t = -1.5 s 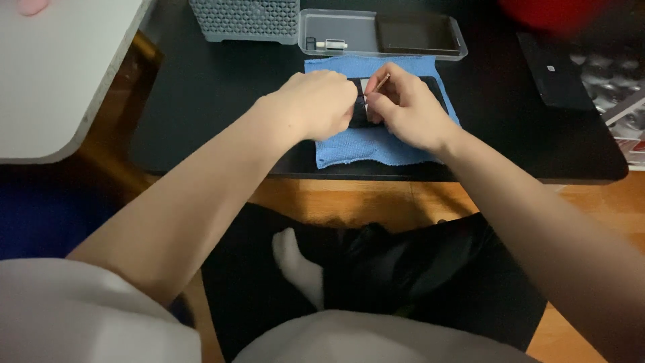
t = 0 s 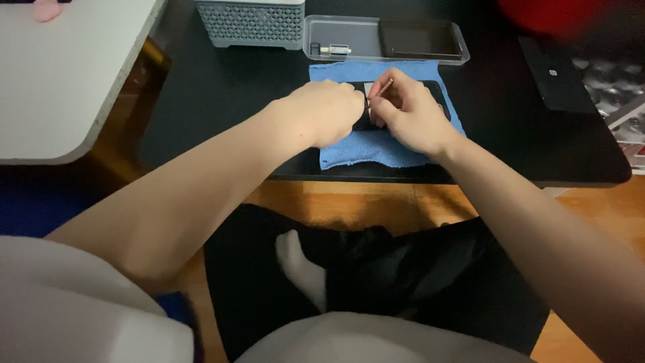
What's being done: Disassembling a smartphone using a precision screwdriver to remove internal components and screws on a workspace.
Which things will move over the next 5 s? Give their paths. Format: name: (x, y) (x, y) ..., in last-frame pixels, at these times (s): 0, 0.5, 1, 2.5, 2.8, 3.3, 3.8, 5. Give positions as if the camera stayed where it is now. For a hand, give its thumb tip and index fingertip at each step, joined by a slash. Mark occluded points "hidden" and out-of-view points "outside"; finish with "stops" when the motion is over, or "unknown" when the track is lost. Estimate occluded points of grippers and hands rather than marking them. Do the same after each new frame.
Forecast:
left hand: (340, 117)/(343, 121) (329, 122)/(332, 129) (334, 120)/(346, 113) (331, 125)/(337, 132) (338, 123)/(346, 110) (338, 123)/(347, 120) (344, 119)/(340, 122) (343, 119)/(340, 123)

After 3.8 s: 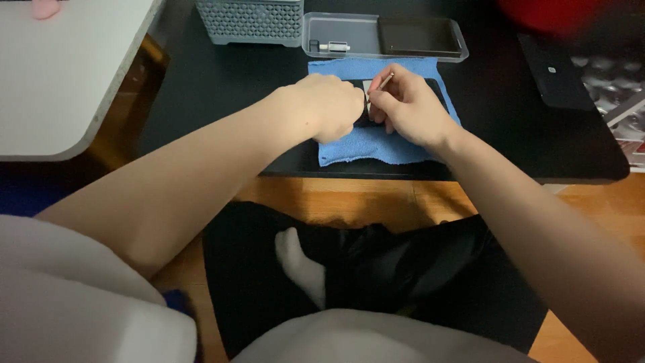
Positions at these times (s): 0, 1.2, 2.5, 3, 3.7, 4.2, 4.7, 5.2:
thin silver precision screwdriver: (380, 87) (380, 88) (360, 93) (361, 94) (338, 95) (350, 96) (362, 97) (359, 99)
left hand: (342, 117)/(338, 120) (341, 116)/(338, 120) (335, 98)/(335, 81) stops
right hand: (372, 93)/(370, 93) (370, 91)/(370, 95) (347, 101)/(359, 106) (346, 103)/(357, 106) (338, 104)/(351, 97) (348, 94)/(349, 104) (351, 94)/(354, 104) (349, 91)/(357, 107)

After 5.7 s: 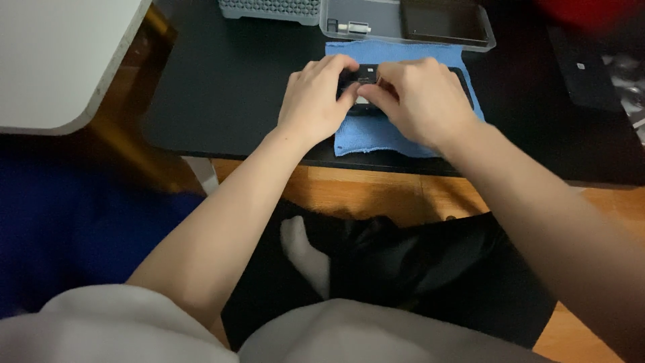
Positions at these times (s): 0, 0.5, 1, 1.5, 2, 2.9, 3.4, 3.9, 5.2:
right hand: (363, 90)/(390, 96) (371, 95)/(368, 96) (366, 94)/(406, 118) (366, 103)/(378, 94) (361, 99)/(370, 96) (373, 76)/(382, 91) (373, 80)/(381, 93) (371, 80)/(380, 92) (370, 77)/(385, 95)

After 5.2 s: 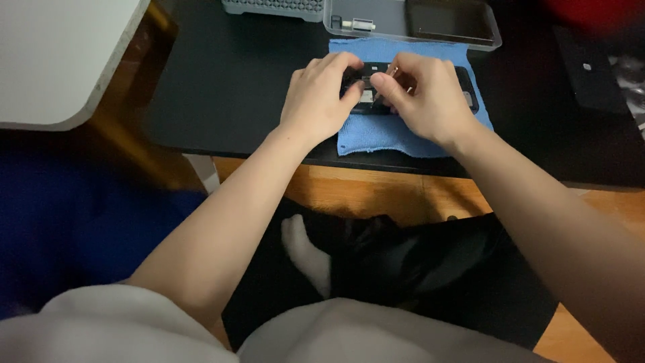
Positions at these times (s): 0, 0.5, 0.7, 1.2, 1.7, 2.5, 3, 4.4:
thin silver precision screwdriver: (385, 86) (385, 87) (385, 86) (380, 85) (378, 86) (417, 79) stops
left hand: (361, 84)/(361, 68) (361, 84)/(361, 67) (361, 84)/(361, 65) (362, 86)/(360, 66) (352, 99)/(366, 99) (358, 95)/(359, 100) (337, 122)/(364, 97) (350, 110)/(360, 95)
right hand: (374, 75)/(389, 94) (373, 78)/(387, 93) (373, 80)/(386, 91) (373, 90)/(375, 96) (378, 94)/(369, 88) (419, 79)/(415, 76) stops

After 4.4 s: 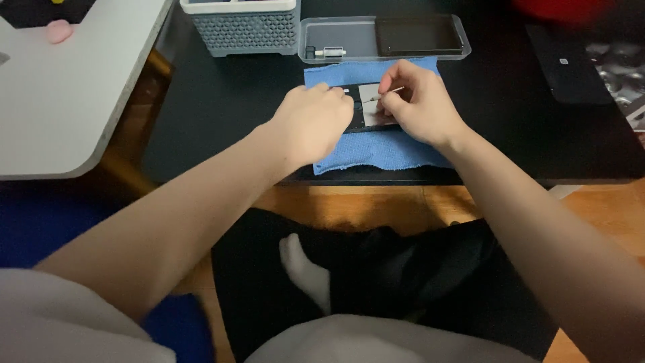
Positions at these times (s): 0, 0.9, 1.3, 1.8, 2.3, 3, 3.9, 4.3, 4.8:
thin silver precision screwdriver: (384, 95) (384, 96) (382, 94) (384, 92) (384, 93) (346, 91) (349, 95) (347, 96) (378, 102)
left hand: (330, 129)/(339, 115) (337, 115)/(336, 117) (339, 82)/(331, 99) (378, 37)/(378, 32) (377, 38)/(382, 42) (293, 83)/(312, 77) (314, 99)/(324, 86) (325, 116)/(329, 86) (306, 100)/(321, 83)
right hand: (387, 96)/(382, 94) (389, 97)/(378, 93) (386, 95)/(381, 92) (387, 97)/(381, 91) (384, 99)/(381, 92) (343, 96)/(339, 91) (339, 89)/(346, 101) (335, 91)/(348, 101) (370, 92)/(380, 107)

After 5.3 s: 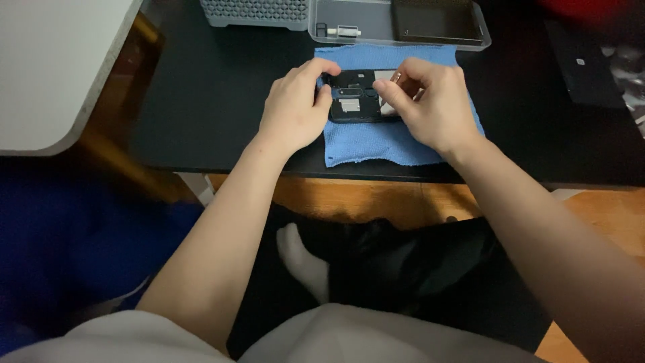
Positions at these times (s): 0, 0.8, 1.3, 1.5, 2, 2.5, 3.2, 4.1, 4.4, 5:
left hand: (324, 88)/(338, 72) (325, 87)/(337, 71) (337, 89)/(336, 73) (336, 90)/(337, 73) (356, 108)/(339, 73) (356, 108)/(340, 74) (356, 112)/(340, 77) (385, 110)/(386, 89) (383, 108)/(378, 100) (388, 113)/(377, 104)
right hand: (378, 82)/(396, 99) (366, 90)/(387, 99) (378, 92)/(377, 100) (389, 87)/(377, 104) (373, 91)/(399, 99) (383, 101)/(384, 101) (375, 102)/(387, 114) (366, 83)/(407, 105) (378, 83)/(396, 92) (375, 85)/(406, 99)

